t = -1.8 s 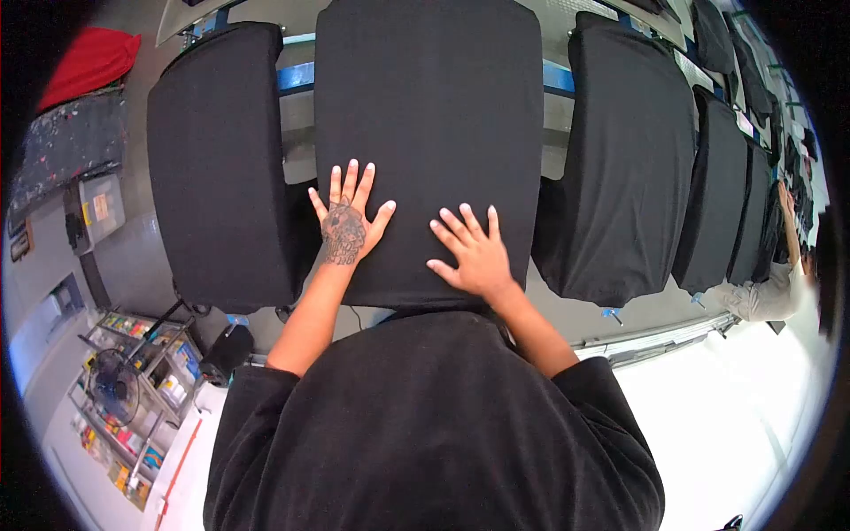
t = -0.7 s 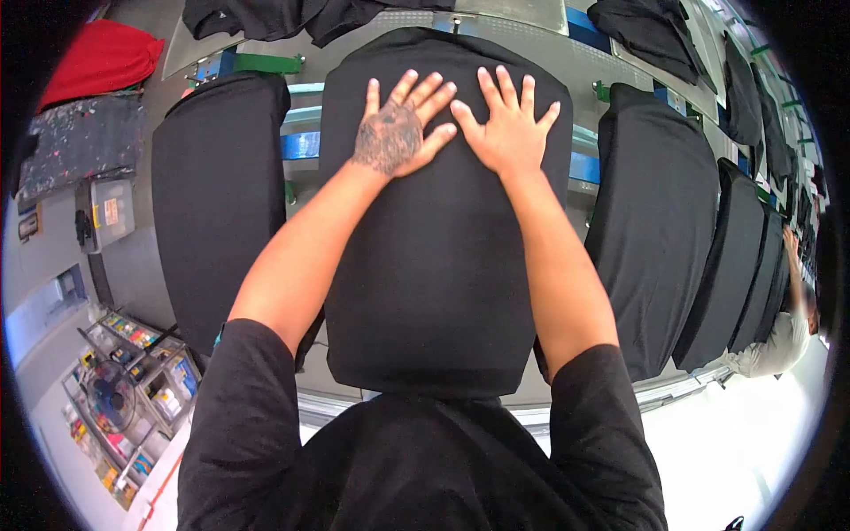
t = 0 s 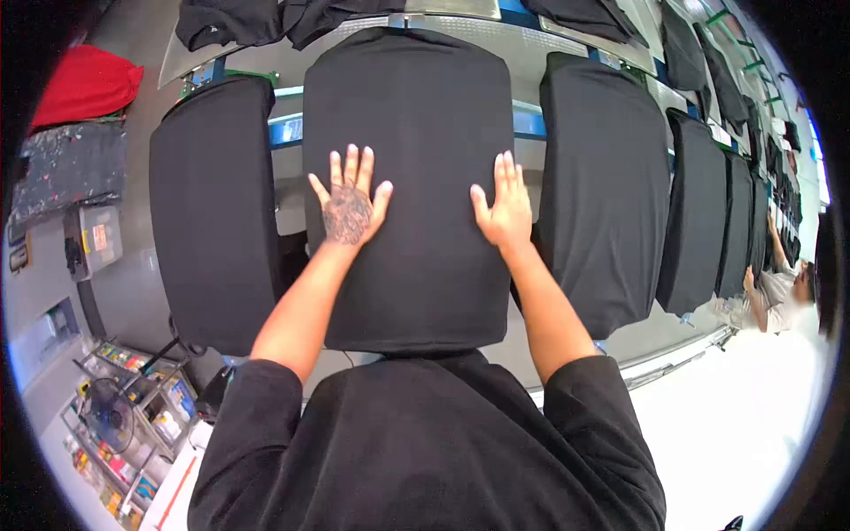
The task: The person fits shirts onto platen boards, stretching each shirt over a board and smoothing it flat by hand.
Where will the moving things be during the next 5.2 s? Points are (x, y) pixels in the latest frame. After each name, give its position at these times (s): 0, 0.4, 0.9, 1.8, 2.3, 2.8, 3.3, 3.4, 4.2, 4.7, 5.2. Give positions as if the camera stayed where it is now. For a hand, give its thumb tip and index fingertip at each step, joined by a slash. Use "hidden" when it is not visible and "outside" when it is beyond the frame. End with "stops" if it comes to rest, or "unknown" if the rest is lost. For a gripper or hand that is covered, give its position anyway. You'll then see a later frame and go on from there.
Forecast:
black T-shirt: (606, 192) (606, 192) (606, 192) (606, 192) (606, 192) (606, 192) (606, 192) (606, 192) (578, 194) (578, 207) (570, 200)
left hand: (387, 186)/(368, 150) (416, 336)/(414, 307) (400, 366)/(398, 347) (419, 349)/(397, 347) (458, 337)/(432, 334) (530, 354)/(517, 349) (524, 296)/(524, 304) (529, 296)/(531, 304) (542, 327)/(522, 338) (532, 349)/(514, 361) (519, 344)/(507, 363)
right hand: (476, 188)/(501, 157) (477, 324)/(497, 298) (448, 370)/(442, 358) (467, 374)/(471, 366) (583, 370)/(581, 372) (565, 358)/(558, 359) (618, 333)/(601, 336) (634, 322)/(614, 324) (645, 288)/(637, 298) (651, 315)/(644, 321) (651, 314)/(647, 320)

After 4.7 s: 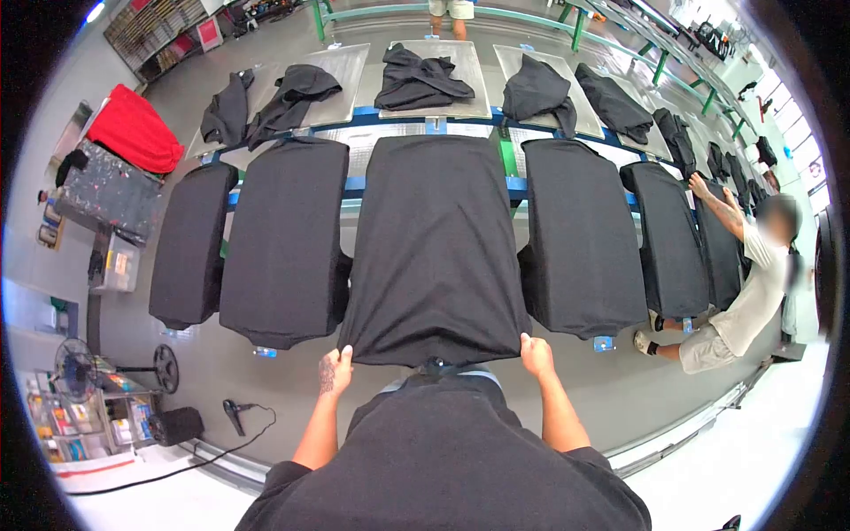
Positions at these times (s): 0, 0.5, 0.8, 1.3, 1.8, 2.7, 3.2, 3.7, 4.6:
black T-shirt: (436, 250) (439, 251) (439, 251) (436, 255) (437, 238) (437, 223) (440, 228) (438, 230) (438, 245)
left hand: (350, 346)/(342, 363) (341, 342)/(337, 366) (345, 268)/(341, 287) (371, 162)/(370, 173) (374, 139)/(366, 148) (378, 126)/(369, 136) (379, 133)/(372, 141) (353, 285)/(366, 293) (363, 322)/(365, 333)
right hand: (523, 334)/(525, 348) (535, 340)/(536, 350) (516, 271)/(520, 276) (495, 168)/(504, 172) (503, 149)/(509, 157) (503, 131)/(509, 140) (500, 137)/(505, 146) (517, 262)/(523, 262) (521, 318)/(510, 330)

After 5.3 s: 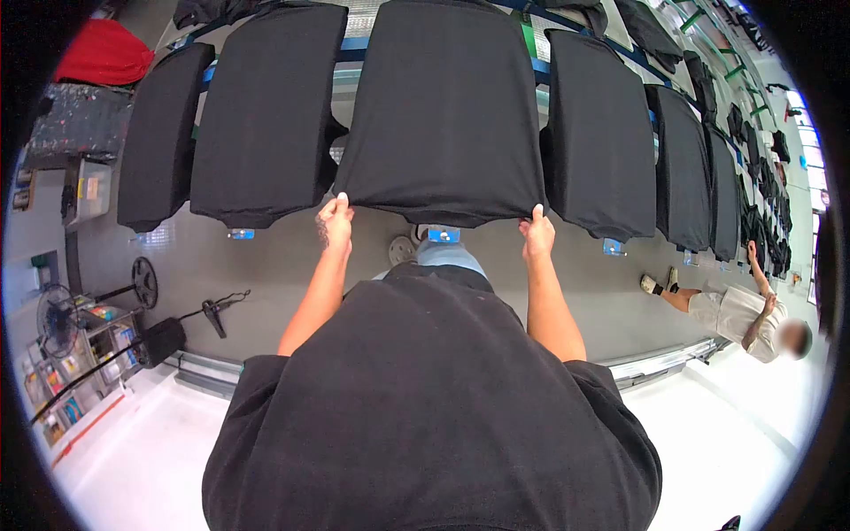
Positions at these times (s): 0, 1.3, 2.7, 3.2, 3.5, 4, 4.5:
left hand: (343, 194)/(349, 202) (349, 200)/(357, 203) (363, 113)/(373, 126) (350, 119)/(350, 128) (352, 127)/(352, 135) (369, 128)/(368, 130) (373, 46)/(373, 56)
right hand: (538, 204)/(527, 212) (531, 213)/(523, 221) (526, 128)/(518, 131) (538, 134)/(522, 136) (529, 149)/(517, 152) (529, 146)/(522, 149) (524, 71)/(522, 84)

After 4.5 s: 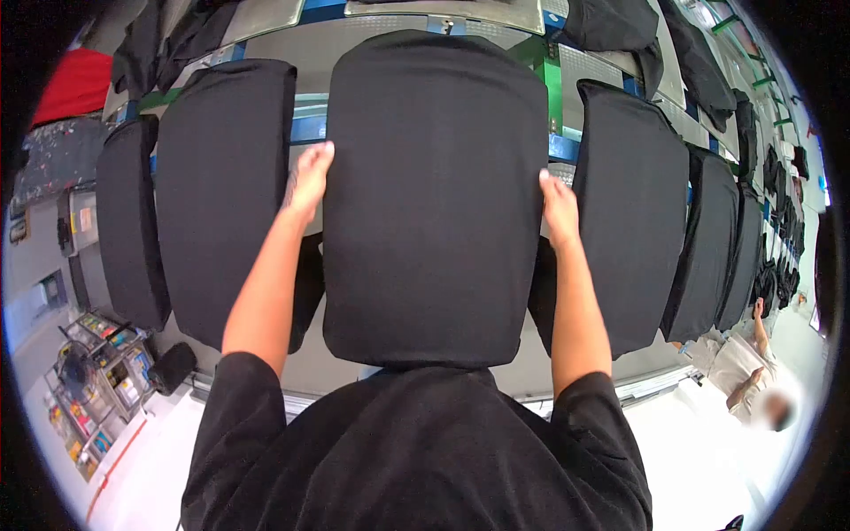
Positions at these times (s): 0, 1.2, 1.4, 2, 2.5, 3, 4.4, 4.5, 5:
black T-shirt: (434, 196) (433, 193) (434, 190) (430, 192) (432, 201) (431, 230) (434, 214) stops
left hand: (328, 144)/(333, 149) (436, 296)/(442, 257) (429, 367)/(442, 336) (448, 110)/(446, 59) (443, 193)/(435, 138) (416, 378)/(422, 357) (354, 361)/(346, 348) (341, 356)/(331, 343) (405, 380)/(401, 374)
right hand: (542, 174)/(536, 181) (442, 285)/(453, 249) (436, 351)/(443, 319) (446, 87)/(461, 56) (446, 170)/(457, 133) (428, 378)/(428, 351) (487, 374)/(491, 366) (493, 375)/(495, 369) (512, 385)/(512, 381)

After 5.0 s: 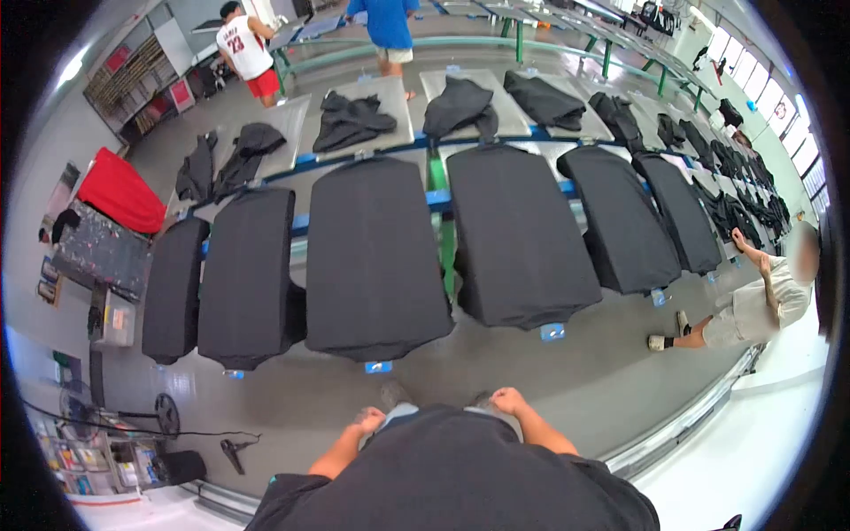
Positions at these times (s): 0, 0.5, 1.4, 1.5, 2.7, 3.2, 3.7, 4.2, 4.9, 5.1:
left hand: (386, 418)/(384, 418) (500, 309)/(491, 292) unknown
right hand: (489, 400)/(491, 401) (596, 310)/(597, 302) (773, 203)/(794, 145) (781, 214)/(778, 154) (608, 258)/(609, 243) (594, 286)/(596, 301) (598, 286)/(588, 297) (603, 287)/(608, 303) (614, 297)/(618, 312) (614, 299)/(618, 315)

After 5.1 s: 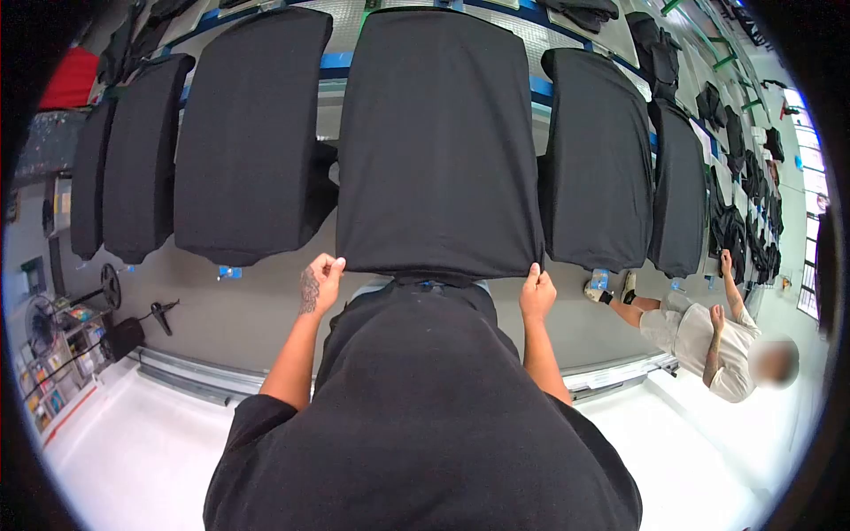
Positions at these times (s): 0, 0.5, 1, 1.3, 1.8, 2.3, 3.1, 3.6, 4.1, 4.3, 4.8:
black T-shirt: (440, 146) (436, 120) (438, 108) (442, 95) (439, 93) (442, 97) (436, 149) (435, 151) (436, 157) stops
left hand: (341, 259)/(337, 271) (334, 166)/(327, 177) (373, 24)/(356, 33) (372, 16)/(357, 30) (373, 3)/(357, 15) (368, 8)/(354, 18) (336, 229)/(344, 242) (339, 229)/(345, 241) (338, 233)/(338, 249) (332, 235)/(339, 248) (329, 244)/(335, 242)
right hand: (536, 264)/(534, 284) (541, 190)/(559, 180) (521, 46)/(520, 53) (526, 44)/(533, 53) (529, 27)/(535, 34) (530, 28)/(537, 39) (527, 232)/(505, 237) (527, 237)/(511, 246) (532, 244)/(521, 260) stops

